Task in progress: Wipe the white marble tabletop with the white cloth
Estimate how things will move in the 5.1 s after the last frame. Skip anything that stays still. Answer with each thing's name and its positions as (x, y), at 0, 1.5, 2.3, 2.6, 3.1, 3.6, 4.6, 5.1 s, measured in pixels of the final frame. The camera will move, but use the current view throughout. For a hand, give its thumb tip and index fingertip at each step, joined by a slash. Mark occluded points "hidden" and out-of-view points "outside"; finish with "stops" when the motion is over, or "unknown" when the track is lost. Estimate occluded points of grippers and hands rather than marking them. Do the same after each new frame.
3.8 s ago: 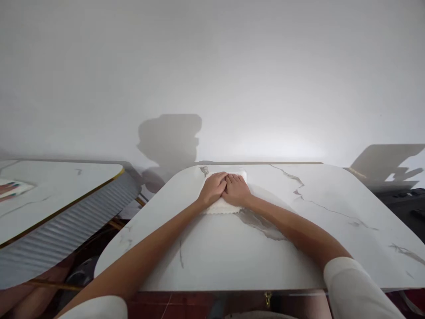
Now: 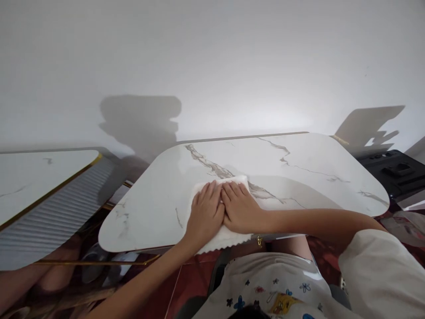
white cloth with scalloped edges: (220, 214) (252, 145) (241, 200) (262, 209) (259, 161) (249, 144) (250, 197) (282, 193)
left hand: (220, 201)/(225, 183) (253, 138)/(256, 137) (243, 189)/(243, 174) (262, 201)/(261, 180) (253, 152)/(258, 150) (247, 138)/(251, 139) (247, 188)/(251, 173) (280, 185)/(276, 170)
right hand: (221, 210)/(220, 189) (254, 142)/(249, 137) (244, 195)/(240, 177) (261, 207)/(254, 186) (257, 155)/(255, 150) (252, 140)/(249, 137) (252, 190)/(249, 175) (282, 185)/(275, 171)

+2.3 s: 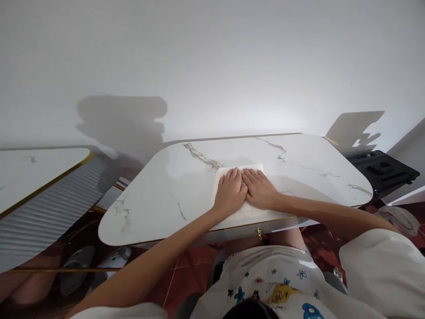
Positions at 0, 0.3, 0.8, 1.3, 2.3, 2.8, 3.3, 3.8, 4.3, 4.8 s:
white cloth with scalloped edges: (242, 195) (262, 202) (257, 159) (247, 144) (250, 192) (280, 188) (251, 147) (271, 145) (263, 174) (285, 196)
left hand: (243, 184)/(242, 170) (261, 194)/(259, 176) (251, 150)/(255, 148) (245, 138)/(249, 138) (247, 183)/(250, 170) (278, 180)/(273, 167) (247, 141)/(252, 137) (271, 139)/(274, 136) (260, 165)/(264, 156) (281, 185)/(280, 170)
right hand: (244, 190)/(240, 173) (261, 199)/(254, 181) (255, 153)/(253, 149) (249, 139)/(246, 137) (252, 184)/(249, 171) (279, 180)/(272, 168) (252, 143)/(249, 138) (274, 141)/(272, 135) (264, 167)/(262, 157) (285, 188)/(277, 174)

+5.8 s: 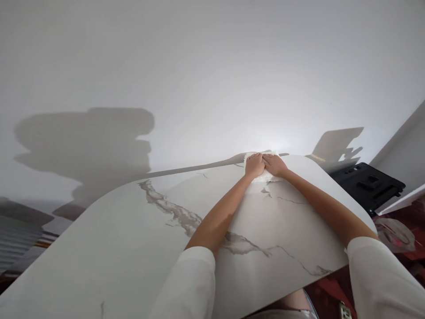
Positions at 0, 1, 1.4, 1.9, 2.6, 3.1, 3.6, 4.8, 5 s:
white cloth with scalloped edges: (263, 166) (314, 235) (292, 196) (267, 171) (297, 186) (338, 219) (316, 175) (213, 177) (179, 183)
left hand: (260, 159)/(264, 159) (309, 226)/(307, 204) (291, 187)/(290, 177) (267, 163)/(267, 159) (296, 178)/(297, 171) (337, 209)/(337, 195) (318, 169)/(317, 164) (209, 170)/(215, 166) (174, 176)/(183, 169)
right hand: (263, 162)/(259, 156) (313, 230)/(303, 209) (291, 192)/(284, 178) (266, 166)/(260, 158) (297, 182)/(291, 170) (338, 213)/(328, 196) (317, 172)/(310, 164) (210, 174)/(211, 165) (173, 181)/(179, 171)

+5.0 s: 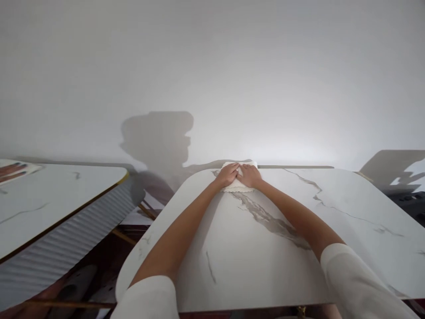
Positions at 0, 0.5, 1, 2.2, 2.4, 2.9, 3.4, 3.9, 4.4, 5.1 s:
white cloth with scalloped edges: (239, 176) (184, 199) (149, 280) (213, 179) (221, 175) (227, 191) (199, 264) (240, 222) (230, 181) (250, 181)
left hand: (237, 170)/(242, 166) (183, 191)/(190, 182) (146, 267)/(154, 236) (211, 172)/(216, 168) unknown
right hand: (237, 173)/(240, 166) (182, 196)/(187, 185) (148, 276)/(154, 247) (213, 175)/(212, 169) (221, 171)/(220, 167) (223, 188)/(229, 176) (199, 260)/(204, 228) (240, 217)/(238, 201) (231, 177)/(230, 169) (249, 177)/(251, 168)

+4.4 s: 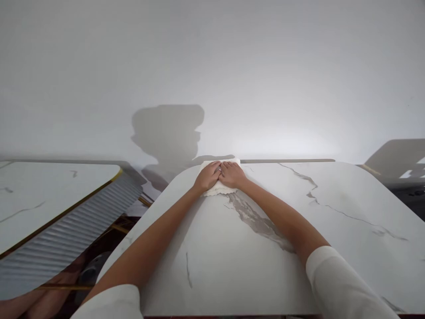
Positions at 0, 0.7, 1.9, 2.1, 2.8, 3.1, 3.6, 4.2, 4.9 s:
white cloth with scalloped edges: (220, 177) (241, 176) (240, 227) (237, 200) (244, 169) (249, 176) (222, 230) (249, 243) (240, 178)
left hand: (220, 169)/(224, 163) (240, 168)/(244, 162) (241, 213)/(246, 199) (238, 192)/(243, 184) (245, 162)/(248, 162) (249, 170)/(254, 164) (222, 219)/(229, 202) (248, 234)/(250, 214) (240, 170)/(244, 166)
right hand: (220, 173)/(221, 164) (240, 173)/(242, 163) (243, 223)/(237, 205) (240, 199)/(236, 186) (246, 166)/(245, 159) (250, 174)/(251, 163) (223, 227)/(224, 205) (251, 246)/(247, 221) (241, 175)/(239, 166)

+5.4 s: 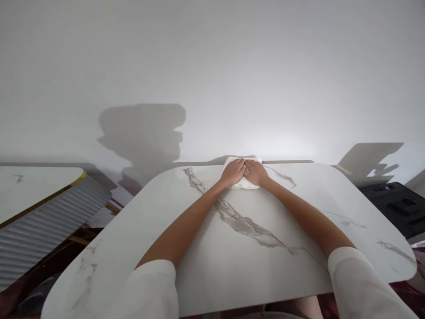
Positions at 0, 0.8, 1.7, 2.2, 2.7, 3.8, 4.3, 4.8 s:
white cloth with scalloped edges: (242, 173) (223, 238) (248, 198) (239, 171) (253, 179) (275, 230) (254, 178) (270, 170)
left hand: (244, 166)/(248, 162) (224, 227)/(230, 208) (245, 186)/(252, 181) (238, 164)/(244, 163) (254, 172)/(259, 168) (271, 218)/(271, 199) (253, 170)/(257, 166) (270, 163)/(272, 163)
right hand: (244, 170)/(243, 162) (226, 236)/(226, 212) (249, 191)/(247, 186) (241, 166)/(240, 163) (256, 175)/(254, 170) (278, 223)/(268, 207) (257, 174)/(252, 166) (272, 166)/(267, 161)

